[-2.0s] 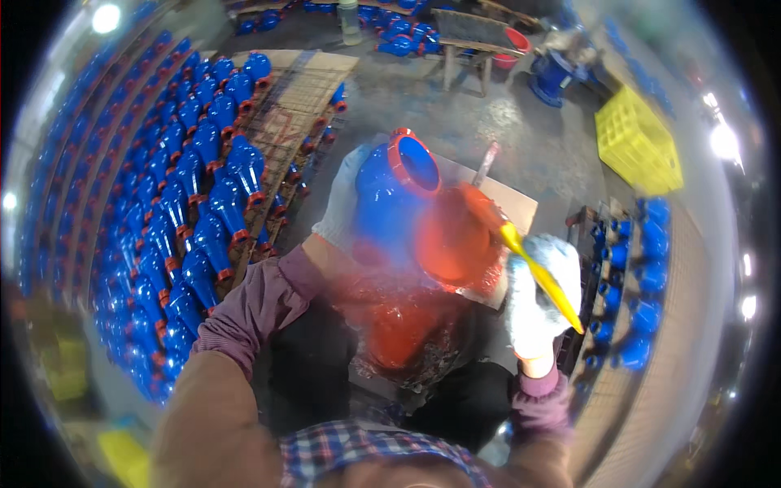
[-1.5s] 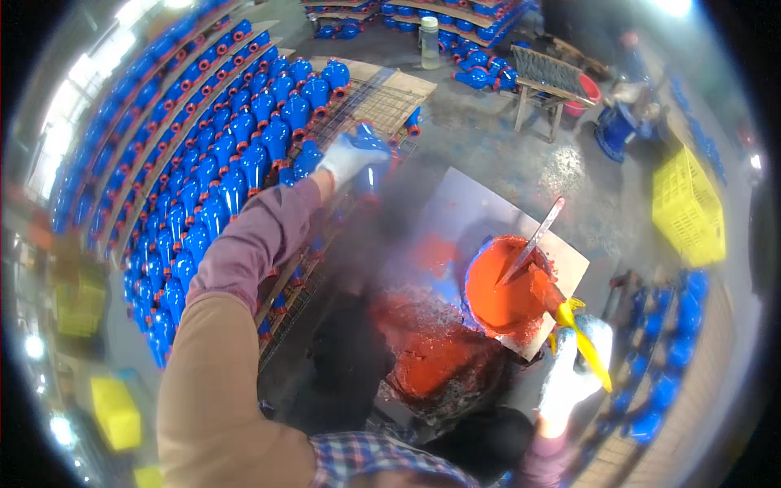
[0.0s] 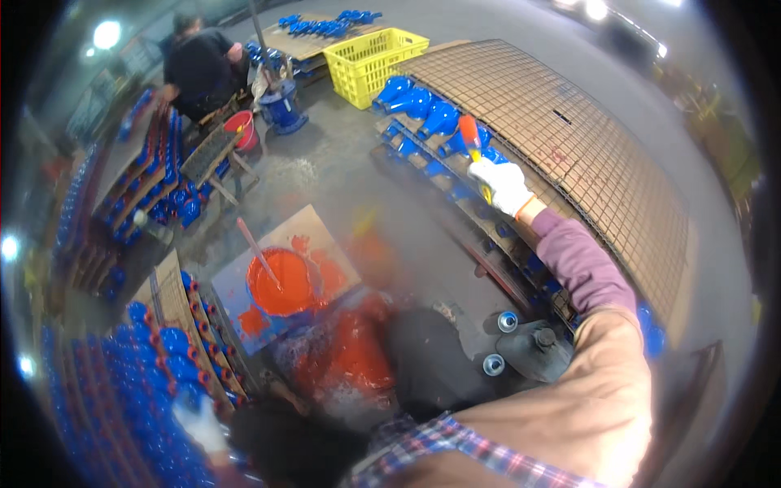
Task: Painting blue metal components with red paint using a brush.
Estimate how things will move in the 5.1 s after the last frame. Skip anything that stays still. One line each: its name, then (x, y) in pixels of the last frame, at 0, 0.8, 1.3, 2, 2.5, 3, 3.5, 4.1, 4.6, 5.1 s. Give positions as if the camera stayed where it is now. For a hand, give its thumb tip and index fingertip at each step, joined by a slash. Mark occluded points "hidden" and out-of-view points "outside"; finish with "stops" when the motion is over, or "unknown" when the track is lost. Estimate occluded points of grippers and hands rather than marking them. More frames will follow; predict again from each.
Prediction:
blue metal valve housing: (491, 160) (288, 403) (254, 384) (244, 407) (319, 416) (290, 406) (290, 399) (298, 407) (286, 402) (310, 415)
yellow paintbrush with paint-coated ferrule: (476, 154) (360, 282) (340, 277) (334, 274) (321, 333) (364, 380) (373, 368) (347, 368) (376, 375) (322, 306)
left hand: (201, 398)/(187, 392) (242, 369)/(301, 341) (231, 382)/(252, 355) (294, 404)/(257, 376) (348, 432)/(355, 425) (327, 395)/(291, 375) (271, 378)/(291, 357) (301, 380)/(300, 366) (265, 374)/(297, 353) (333, 409)/(307, 375)
right hand: (469, 180)/(471, 174) (354, 285)/(342, 274) (342, 275)/(337, 271) (332, 268)/(334, 271) (318, 330)/(317, 322) (366, 391)/(351, 381) (384, 370)/(364, 365) (347, 373)/(336, 363) (385, 385)/(366, 373) (306, 298)/(322, 289)

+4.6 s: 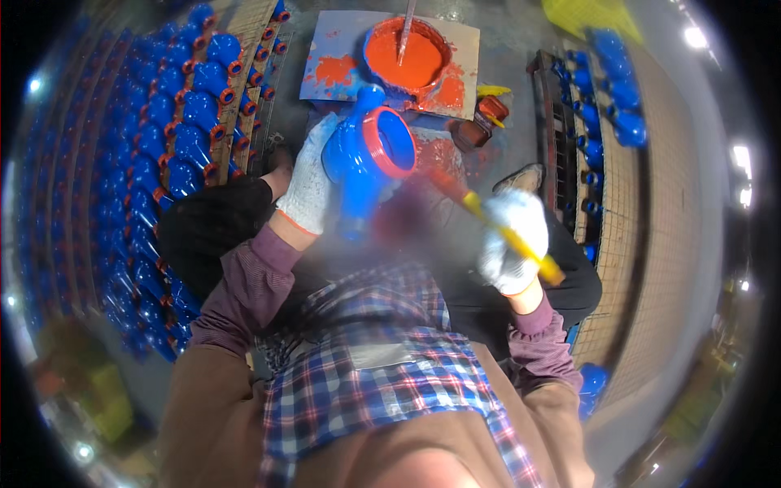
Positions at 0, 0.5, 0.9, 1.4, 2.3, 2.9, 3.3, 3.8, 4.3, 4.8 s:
blue metal valve housing: (365, 152) (382, 182) (381, 186) (380, 214) (363, 207) (346, 153) (385, 199) (394, 210) (376, 220) (365, 208)
yellow paintbrush with paint-coated ferrule: (478, 207) (463, 102) (479, 136) (498, 165) (490, 144) (544, 163) (497, 127) (472, 130) (485, 188) (485, 183)
left hand: (333, 114)/(378, 124) (367, 208)/(378, 151) (376, 215)/(382, 156) (342, 183)/(363, 184) (336, 173)/(383, 187) (301, 117)/(356, 126) (387, 223)/(402, 176) (378, 229)/(405, 177) (393, 223)/(398, 189) (360, 196)/(400, 208)
right hand: (470, 226)/(475, 197) (465, 80)/(474, 89) (470, 139)/(480, 138) (501, 179)/(506, 159) (493, 155)/(492, 135) (567, 161)/(549, 148) (503, 111)/(498, 119) (462, 130)/(473, 133) (482, 191)/(490, 178) (482, 194)/(489, 178)

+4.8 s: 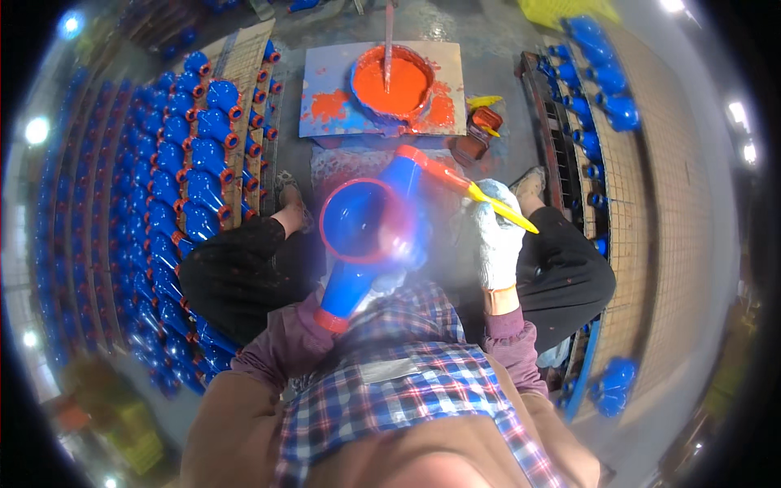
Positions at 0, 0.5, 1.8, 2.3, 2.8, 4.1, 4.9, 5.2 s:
blue metal valve housing: (370, 234) (379, 229) (382, 222) (383, 230) (364, 208) (231, 110) (234, 70) (230, 73)
yellow paintbrush with paint-coated ferrule: (480, 195) (522, 207) (467, 240) (494, 210) (470, 234) (427, 104) (420, 63) (406, 43)
left hand: (364, 223)/(403, 230) (356, 271)/(373, 173) (390, 242)/(390, 193) (337, 194)/(396, 199) (326, 191)/(384, 194) (233, 104)/(236, 90) (248, 63)/(224, 65) (258, 74)/(239, 73)
right hand: (478, 206)/(484, 190) (525, 222)/(529, 203) (461, 246)/(468, 234) (495, 223)/(504, 205) (473, 249)/(484, 230) (434, 131)/(431, 111) (420, 66)/(432, 69) (410, 37)/(421, 38)

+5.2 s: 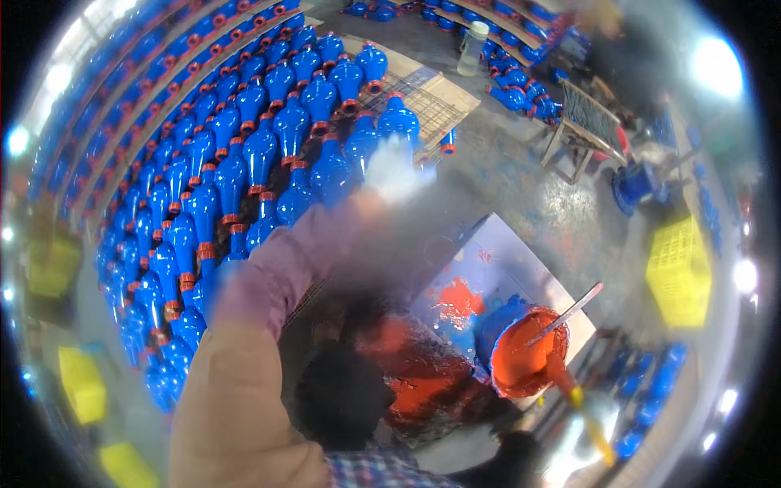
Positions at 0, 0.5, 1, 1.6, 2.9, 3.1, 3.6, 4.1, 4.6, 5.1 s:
yellow paintbrush with paint-coated ferrule: (577, 398) (433, 102) (372, 91) (387, 93) (599, 410) (573, 387) (547, 347) (553, 344) stops
left hand: (427, 173)/(410, 147) (375, 338)/(383, 321) (365, 326)/(377, 309) (364, 323)/(375, 307) (341, 328)/(355, 312) (367, 417)/(379, 375) (458, 441)/(479, 431) (462, 477)/(484, 472) outside outside
right hand: (585, 408)/(588, 402) (410, 107)/(408, 97) (352, 104)/(351, 95) (366, 105)/(360, 96) (601, 427)/(606, 422) (581, 405)/(584, 401) (547, 374)/(550, 370) outside outside outside

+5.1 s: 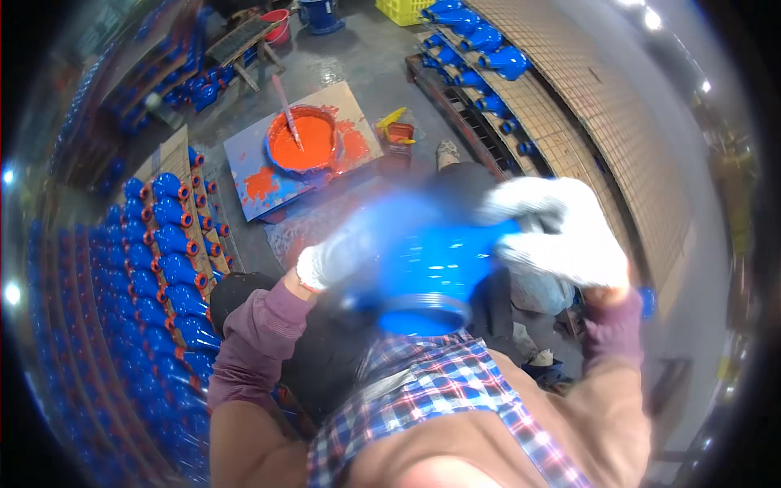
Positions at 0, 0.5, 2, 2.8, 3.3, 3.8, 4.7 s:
blue metal valve housing: (427, 266) (288, 257) (266, 244) (239, 230) (221, 232) (210, 254) (240, 232)
yellow paintbrush with metal ferrule: (402, 140) (402, 140) (416, 132) (415, 116) (335, 117) (339, 128) (343, 131)
left hand: (372, 225)/(403, 215) (245, 234)/(300, 230) (219, 222)/(281, 208) (194, 235)/(229, 210) (177, 246)/(208, 213) (168, 267)/(208, 226) (258, 245)/(237, 212)
right hand: (505, 250)/(493, 217) (427, 152)/(429, 149) (425, 126)/(424, 132) (428, 110)/(425, 112) (344, 102)/(348, 111) (343, 110)/(346, 113) (345, 125)/(356, 122)

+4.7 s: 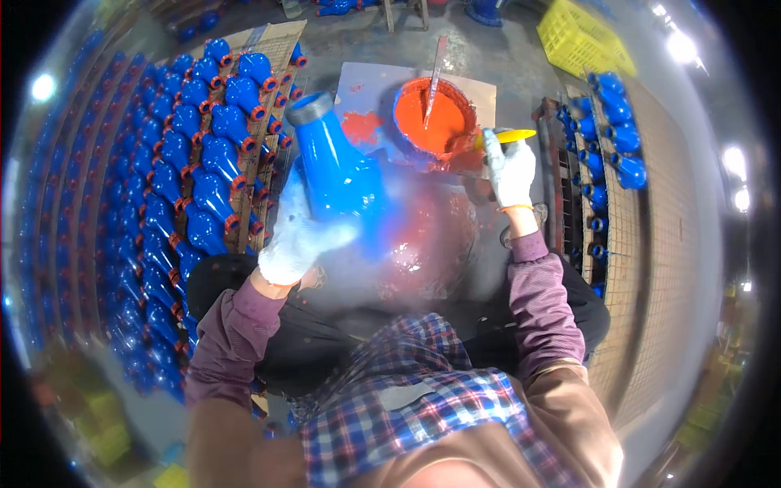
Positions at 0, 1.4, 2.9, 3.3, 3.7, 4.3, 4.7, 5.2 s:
blue metal valve housing: (345, 185) (413, 243) (400, 208) (387, 197) (395, 222) (402, 244) (391, 266) (396, 281)
yellow paintbrush with metal ferrule: (483, 140) (493, 163) (470, 248) (500, 258) (517, 167) (472, 192) (493, 221) (504, 229)
left hand: (359, 212)/(352, 158) (396, 283)/(420, 288) (380, 173)/(404, 175) (361, 169)/(388, 169) (408, 239)/(404, 200) (391, 262)/(398, 209) (403, 277)/(400, 237) (370, 257)/(378, 253)
right hand: (486, 134)/(494, 137) (507, 145)/(500, 155) (460, 277)/(472, 259) (500, 277)/(508, 263) (528, 167)/(532, 156) (471, 184)/(481, 175) (500, 229)/(499, 214) (515, 244)/(519, 227)

